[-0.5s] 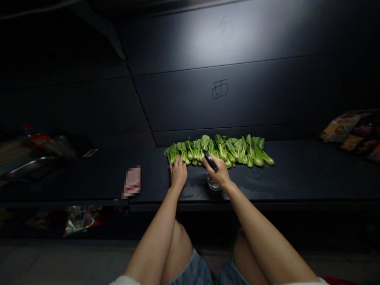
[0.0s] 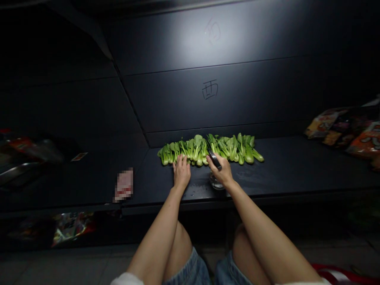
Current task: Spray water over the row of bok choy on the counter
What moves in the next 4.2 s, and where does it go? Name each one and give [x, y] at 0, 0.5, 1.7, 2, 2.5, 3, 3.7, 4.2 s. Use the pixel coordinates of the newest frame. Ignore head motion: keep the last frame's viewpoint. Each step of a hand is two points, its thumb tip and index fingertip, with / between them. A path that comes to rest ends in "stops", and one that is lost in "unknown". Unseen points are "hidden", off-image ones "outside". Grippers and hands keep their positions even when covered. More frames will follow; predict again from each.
clear spray bottle with black trigger head: [217, 174] [223, 174] [238, 172] [239, 172] [246, 172] stops
right hand: [207, 156]/[209, 163] [214, 156]/[215, 163] [232, 153]/[232, 160] [234, 153]/[233, 159] [240, 152]/[239, 159] stops

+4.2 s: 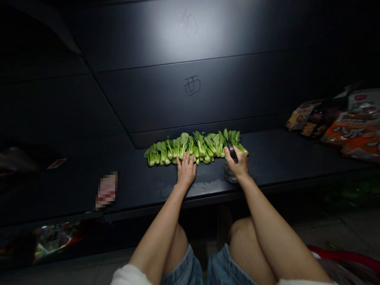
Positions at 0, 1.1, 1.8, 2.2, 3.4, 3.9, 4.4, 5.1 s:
clear spray bottle with black trigger head: [232, 167] [226, 167] [221, 167] [216, 166] [210, 167] [211, 167] [208, 166] [207, 166]
left hand: [194, 164]/[194, 155] [192, 165]/[192, 155] [189, 165]/[189, 156] [184, 165]/[184, 155] unknown
right hand: [225, 148]/[226, 154] [216, 150]/[219, 157] [214, 149]/[216, 156] [208, 149]/[211, 157] [203, 150]/[203, 155] [204, 150]/[203, 151] [201, 151]/[199, 151] [198, 154]/[199, 150]

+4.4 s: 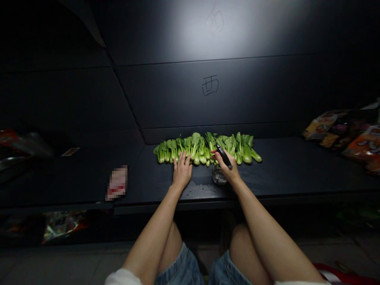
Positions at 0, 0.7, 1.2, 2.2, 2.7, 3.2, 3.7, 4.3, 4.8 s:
clear spray bottle with black trigger head: [221, 169] [220, 168] [219, 169] [213, 171] [208, 171] [201, 172] [192, 173] [187, 172] [184, 172]
right hand: [216, 153]/[212, 153] [212, 156]/[212, 151] [212, 154]/[212, 158] [203, 156]/[204, 161] [197, 157]/[200, 163] [188, 159]/[190, 164] [179, 160]/[180, 162] [174, 160]/[175, 162] [170, 160]/[172, 164]

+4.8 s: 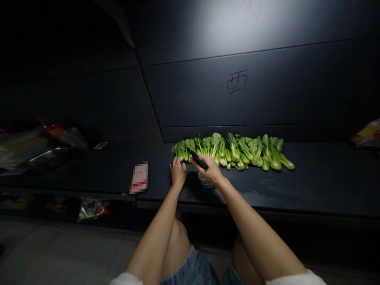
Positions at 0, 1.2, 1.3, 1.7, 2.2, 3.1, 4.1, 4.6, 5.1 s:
clear spray bottle with black trigger head: [205, 173] [214, 173] [215, 173] [220, 173] [227, 173] [240, 173] [246, 175] [254, 171] [254, 171]
left hand: [182, 163]/[181, 156] [183, 164]/[182, 155] [184, 164]/[182, 155] [188, 164]/[187, 154] [193, 164]/[192, 154] [199, 164]/[199, 154] [202, 163]/[202, 152] [204, 163]/[204, 152] [205, 162]/[205, 151]
right hand: [191, 160]/[192, 164] [204, 157]/[207, 164] [205, 157]/[207, 164] [210, 156]/[211, 162] [218, 155]/[218, 162] [232, 155]/[232, 163] [236, 157]/[238, 165] [245, 155]/[245, 155] [242, 162]/[256, 143]

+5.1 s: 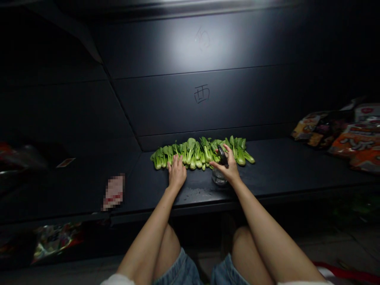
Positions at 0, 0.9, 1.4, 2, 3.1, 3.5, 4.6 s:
clear spray bottle with black trigger head: [220, 169] [220, 168] [220, 168] [220, 168] [220, 168] [220, 169] [228, 172]
left hand: [183, 166]/[182, 156] [187, 163]/[170, 143] [188, 167]/[173, 150] [158, 149]/[167, 171] [179, 156]/[187, 158] [188, 158]/[193, 159] [195, 170]/[197, 160]
right hand: [211, 162]/[222, 145] [197, 163]/[205, 140] [191, 166]/[194, 147] [209, 146]/[200, 167] [215, 159]/[221, 150] [210, 160]/[212, 154] [224, 154]/[224, 158]

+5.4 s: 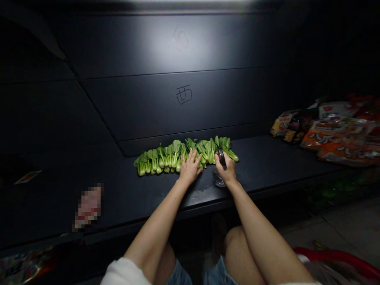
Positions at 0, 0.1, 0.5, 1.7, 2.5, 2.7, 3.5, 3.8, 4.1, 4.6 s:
clear spray bottle with black trigger head: [220, 170] [220, 169] [224, 167] [228, 167] [227, 168] [227, 168] [225, 167] [219, 168] [211, 170] [208, 174]
left hand: [200, 168]/[201, 155] [201, 167]/[201, 156] [201, 168]/[201, 154] [209, 158]/[208, 152] [208, 161]/[206, 150] [199, 159]/[196, 152] [194, 158]/[192, 153] [181, 160]/[179, 154] [175, 161]/[174, 158] [172, 158]/[175, 155]
right hand: [216, 155]/[215, 156] [216, 155]/[215, 156] [219, 152]/[218, 155] [222, 153]/[221, 153] [222, 153]/[221, 153] [222, 153]/[220, 153] [220, 153]/[218, 154] [211, 155]/[211, 157] [204, 156]/[204, 159] [197, 162]/[199, 166]

